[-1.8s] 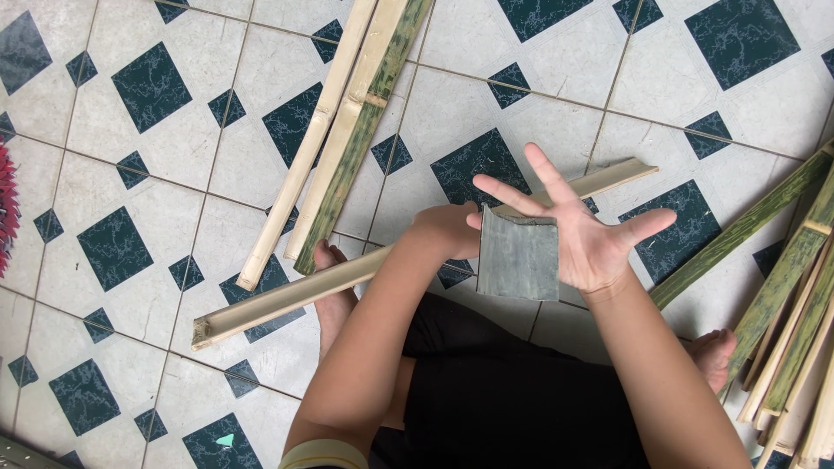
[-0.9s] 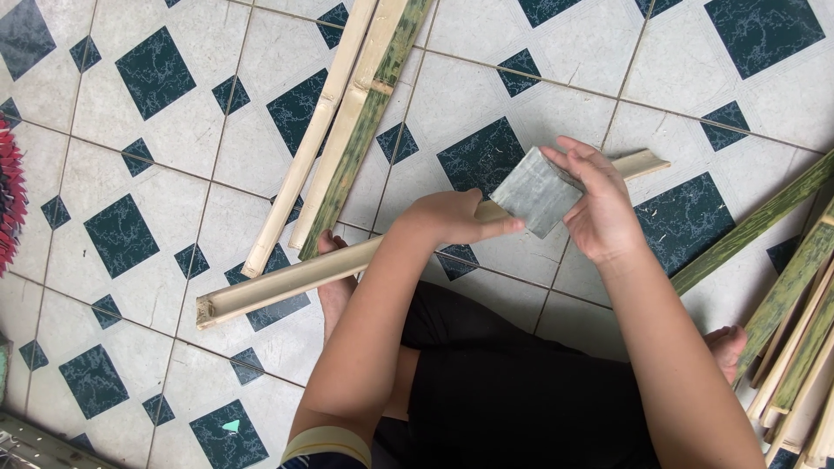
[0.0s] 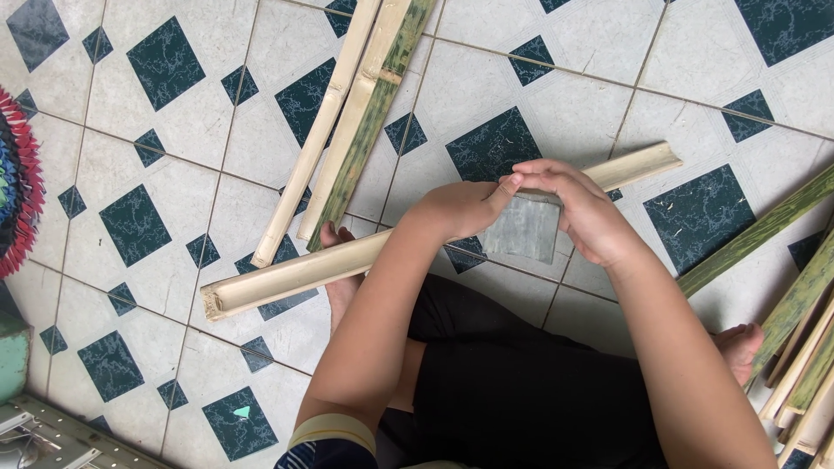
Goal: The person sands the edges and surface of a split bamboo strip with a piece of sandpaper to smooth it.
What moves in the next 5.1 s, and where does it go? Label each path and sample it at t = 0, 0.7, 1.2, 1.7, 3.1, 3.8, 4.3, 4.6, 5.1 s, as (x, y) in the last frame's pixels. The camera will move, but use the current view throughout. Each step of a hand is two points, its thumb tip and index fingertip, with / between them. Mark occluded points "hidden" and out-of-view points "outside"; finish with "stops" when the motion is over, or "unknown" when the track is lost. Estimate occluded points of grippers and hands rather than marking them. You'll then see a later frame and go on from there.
split bamboo strip: (380, 248) (380, 250) (382, 247) (379, 244) (418, 230) (417, 242) (419, 236) stops
grey sandpaper piece: (524, 227) (524, 217) (521, 217) (513, 214) (542, 211) (543, 222) (543, 229) (552, 219) (552, 215)
left hand: (509, 172)/(495, 207) (500, 168)/(490, 203) (495, 165)/(484, 206) (495, 170)/(471, 230) (498, 211)/(479, 210) (494, 234)/(485, 218) (505, 189)/(486, 210) (514, 185)/(494, 213) (515, 199)/(490, 208)
right hand: (549, 175)/(524, 166) (653, 147)/(563, 175) (668, 159)/(637, 228) (656, 172)/(596, 140) (508, 236)/(446, 185) (485, 208)/(469, 194) (436, 308)/(414, 276) (447, 281)/(425, 250) (477, 266)/(440, 250)

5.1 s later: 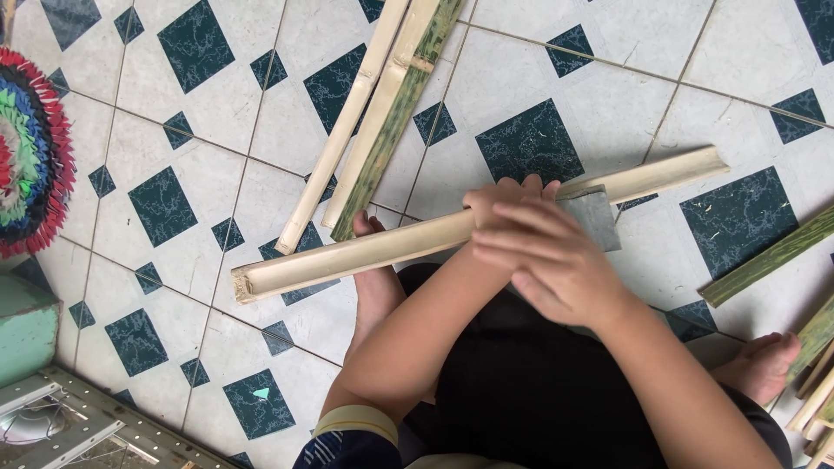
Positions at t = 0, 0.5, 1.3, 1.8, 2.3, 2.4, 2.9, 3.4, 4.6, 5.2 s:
split bamboo strip: (453, 229) (458, 228) (456, 228) (458, 228) (457, 228) (458, 228) (460, 227) (459, 228) (419, 245) (515, 220)
grey sandpaper piece: (593, 216) (597, 206) (591, 212) (589, 214) (588, 222) (588, 222) (590, 222) (591, 222) (576, 182) (544, 209)
left hand: (554, 199)/(525, 206) (563, 196)/(530, 204) (563, 190)/(532, 201) (561, 178)/(532, 198) (557, 179)/(529, 197) (556, 181)/(528, 200) (555, 180)/(530, 197) (557, 178)/(531, 195) (548, 137)/(550, 172) (503, 158)/(485, 182)
right hand: (515, 273)/(475, 253) (557, 296)/(503, 236) (514, 269)/(497, 253) (512, 248)/(499, 246) (509, 275)/(492, 269) (507, 292)/(487, 275) (506, 294)/(483, 278) (506, 294)/(485, 279) (616, 171)/(590, 169) (559, 240)/(556, 202)

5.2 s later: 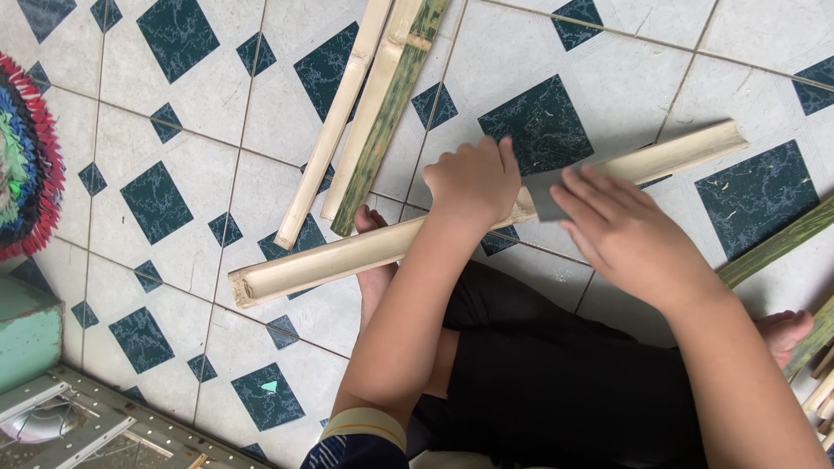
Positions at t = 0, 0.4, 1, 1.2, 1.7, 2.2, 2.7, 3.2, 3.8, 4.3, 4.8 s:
split bamboo strip: (519, 206) (522, 199) (522, 202) (527, 201) (520, 176) (517, 184) (517, 178) (514, 181) (512, 185) (512, 185) (507, 191)
grey sandpaper piece: (550, 193) (554, 186) (559, 193) (576, 182) (598, 177) (586, 186) (603, 177) (597, 180) (570, 191) (559, 182) (541, 192)
left hand: (505, 140)/(486, 166) (496, 169)/(486, 184) (493, 187)/(489, 207) (500, 185)/(491, 202) (503, 138)/(482, 179) (492, 146)/(479, 187) (498, 137)/(484, 179) (492, 146)/(478, 183) stops
right hand: (566, 226)/(563, 185) (554, 230)/(537, 187) (571, 247)/(547, 193) (565, 254)/(550, 192) (588, 228)/(590, 166) (566, 246)/(570, 184) (599, 230)/(589, 167) (596, 241)/(587, 173) (575, 237)/(567, 175) (555, 242)/(545, 186) (550, 239)/(540, 185)

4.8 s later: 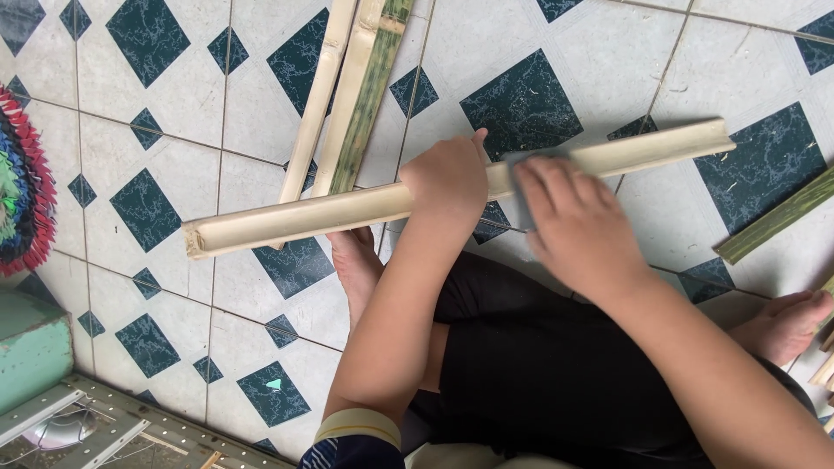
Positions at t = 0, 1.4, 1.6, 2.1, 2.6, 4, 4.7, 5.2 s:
split bamboo strip: (495, 180) (507, 175) (506, 177) (510, 179) (512, 177) (512, 182) (514, 182) (511, 192)
grey sandpaper piece: (528, 180) (569, 180) (569, 180) (569, 180) (569, 180) (569, 180) (576, 174) (567, 185)
left hand: (476, 136)/(460, 178) (483, 135)/(467, 180) (484, 137)/(466, 182) (488, 138)/(471, 184) (491, 137)/(472, 182) (485, 141)/(471, 186) (492, 142)/(469, 184) (492, 152)/(470, 186)
right hand: (541, 227)/(525, 172) (471, 293)/(473, 235) (452, 350)/(455, 274) (482, 329)/(475, 266) (489, 425)/(452, 326) (469, 298)/(458, 254) (573, 213)/(573, 207) (549, 238)/(554, 174)

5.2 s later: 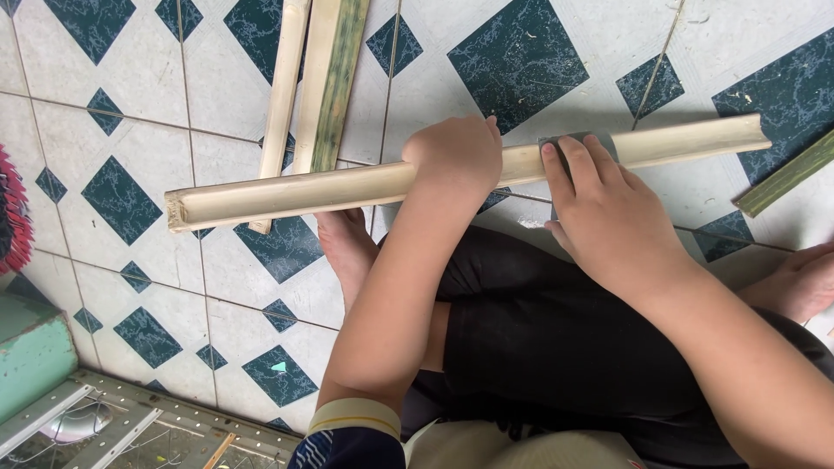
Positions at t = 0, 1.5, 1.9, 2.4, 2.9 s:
split bamboo strip: (511, 165) (514, 161) (545, 157) (524, 143) (507, 116)
grey sandpaper piece: (573, 154) (615, 130) (640, 70) (639, 77) (549, 76)
left hand: (486, 122)/(465, 162) (483, 118)/(463, 158) (534, 159)/(469, 177) (519, 170)/(495, 158) (499, 141)/(475, 120)
right hand: (555, 215)/(557, 143) (651, 115)/(617, 101) (692, 95)/(659, 59) (681, 100)/(677, 48) (583, 101)/(569, 57)

